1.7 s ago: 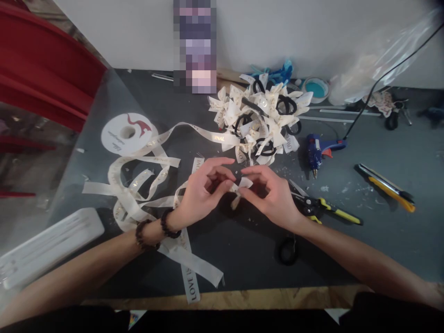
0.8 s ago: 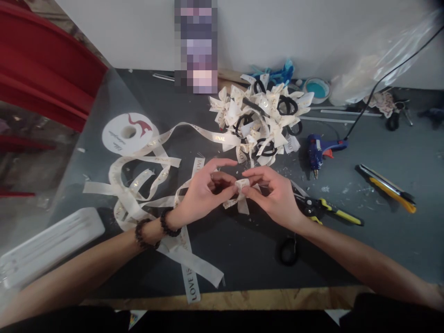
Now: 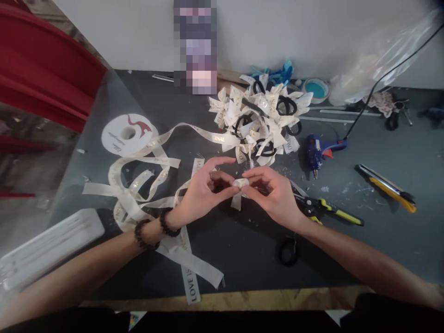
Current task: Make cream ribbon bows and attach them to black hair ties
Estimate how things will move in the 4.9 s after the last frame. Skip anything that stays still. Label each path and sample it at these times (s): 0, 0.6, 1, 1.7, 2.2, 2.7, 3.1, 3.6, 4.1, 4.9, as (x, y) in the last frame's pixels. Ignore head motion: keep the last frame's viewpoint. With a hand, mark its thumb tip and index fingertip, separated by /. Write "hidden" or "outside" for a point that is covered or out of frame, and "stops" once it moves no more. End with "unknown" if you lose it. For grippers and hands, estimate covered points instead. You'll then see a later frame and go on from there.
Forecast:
left hand: (241, 191)/(235, 162) (236, 187)/(227, 187) (234, 186)/(236, 187) (238, 190)/(239, 191) (238, 189)/(232, 190) (239, 193)/(236, 180) (238, 194)/(238, 192) stops
right hand: (241, 188)/(244, 178) (242, 192)/(242, 179) (241, 189)/(244, 181) (243, 189)/(249, 187) (243, 190)/(243, 178) (244, 185)/(244, 187) stops

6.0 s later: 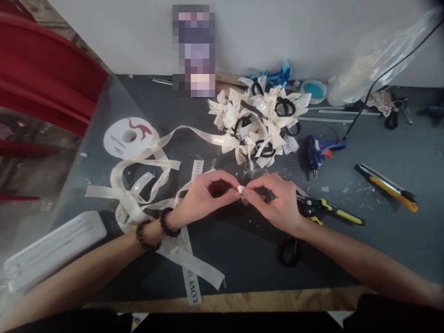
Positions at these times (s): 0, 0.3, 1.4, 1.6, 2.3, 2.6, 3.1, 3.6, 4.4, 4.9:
left hand: (241, 196)/(239, 189) (241, 198)/(239, 196) (241, 199)/(236, 196) (240, 196)/(236, 194) (240, 189)/(237, 191) (238, 189)/(239, 193) (238, 184)/(239, 189) (240, 190)/(238, 190) stops
right hand: (245, 189)/(247, 195) (244, 191)/(246, 197) (243, 191)/(244, 196) (243, 191)/(243, 197) (244, 189)/(242, 192) (242, 190)/(244, 195) (241, 190)/(244, 193) (247, 186)/(242, 189) (246, 187)/(243, 191) (241, 194)/(237, 181)

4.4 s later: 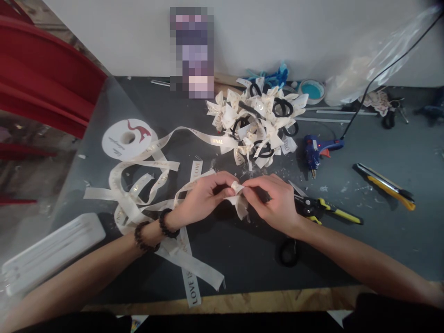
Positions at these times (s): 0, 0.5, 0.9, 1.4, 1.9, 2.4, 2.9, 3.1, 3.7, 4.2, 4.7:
left hand: (238, 191)/(238, 193) (237, 192)/(236, 195) (235, 188)/(234, 182) (236, 184)/(229, 192) (238, 188)/(235, 188) (238, 191)/(234, 195) (240, 190)/(230, 195) (239, 191)/(235, 191) (235, 190)/(236, 192) (234, 194)/(235, 195) (239, 198)/(241, 198)
right hand: (245, 187)/(242, 191) (239, 194)/(235, 182) (239, 193)/(241, 177) (234, 199)/(236, 189) (239, 190)/(239, 184) (239, 191)/(241, 193) (239, 191)/(240, 190) (240, 189)/(242, 193) (244, 187)/(244, 189) (240, 191)/(239, 194) (241, 190)/(241, 194)

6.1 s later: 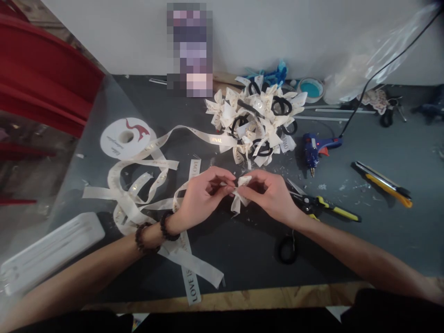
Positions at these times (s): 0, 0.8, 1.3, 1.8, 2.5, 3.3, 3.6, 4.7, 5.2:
left hand: (234, 186)/(232, 179) (234, 186)/(236, 186) (232, 189)/(230, 190) (236, 191)/(230, 191) (237, 189)/(236, 181) (237, 187)/(234, 188) (235, 187)/(235, 187) (232, 185)/(228, 174) (236, 192)/(227, 181)
right hand: (237, 189)/(240, 186) (238, 190)/(238, 178) (239, 190)/(239, 180) (240, 187)/(240, 176) (242, 186)/(243, 178) (238, 188)/(238, 187) (241, 187)/(244, 191) (240, 188)/(239, 189) (238, 194)/(242, 196)

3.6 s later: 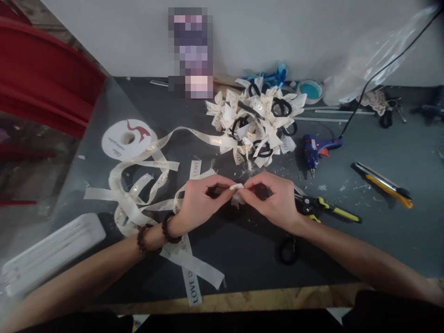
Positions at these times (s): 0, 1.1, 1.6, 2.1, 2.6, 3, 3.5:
cream ribbon bow: (237, 191) (235, 190) (237, 193) (235, 195) (238, 191) (238, 192) (261, 180)
left hand: (236, 188)/(236, 187) (233, 185)/(229, 175) (237, 193)/(228, 181) (234, 187)/(233, 174) (237, 196)/(237, 194) (240, 199)/(241, 194) (197, 150)/(224, 156)
right hand: (242, 188)/(245, 191) (240, 189)/(240, 190) (239, 195)/(243, 197) (240, 189)/(245, 196) (239, 190)/(240, 189) (244, 183)/(245, 191) (269, 164)/(273, 178)

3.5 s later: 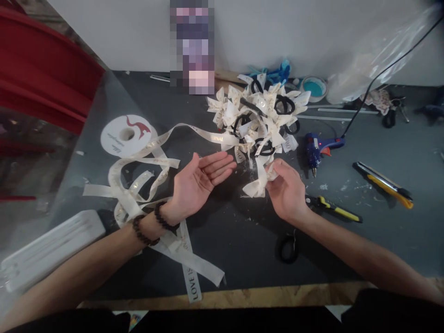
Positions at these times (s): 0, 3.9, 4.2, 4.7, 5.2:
cream ribbon bow: (262, 179) (250, 181) (246, 186) (245, 187) (235, 203)
left hand: (198, 147)/(225, 154) (234, 213)/(240, 198) (242, 155)/(233, 146) (243, 169)/(228, 160) (233, 150)/(240, 148)
right hand: (271, 162)/(275, 177) (256, 168)/(258, 177) (253, 172)/(257, 182) (252, 171)/(256, 182) (240, 190)/(247, 198)

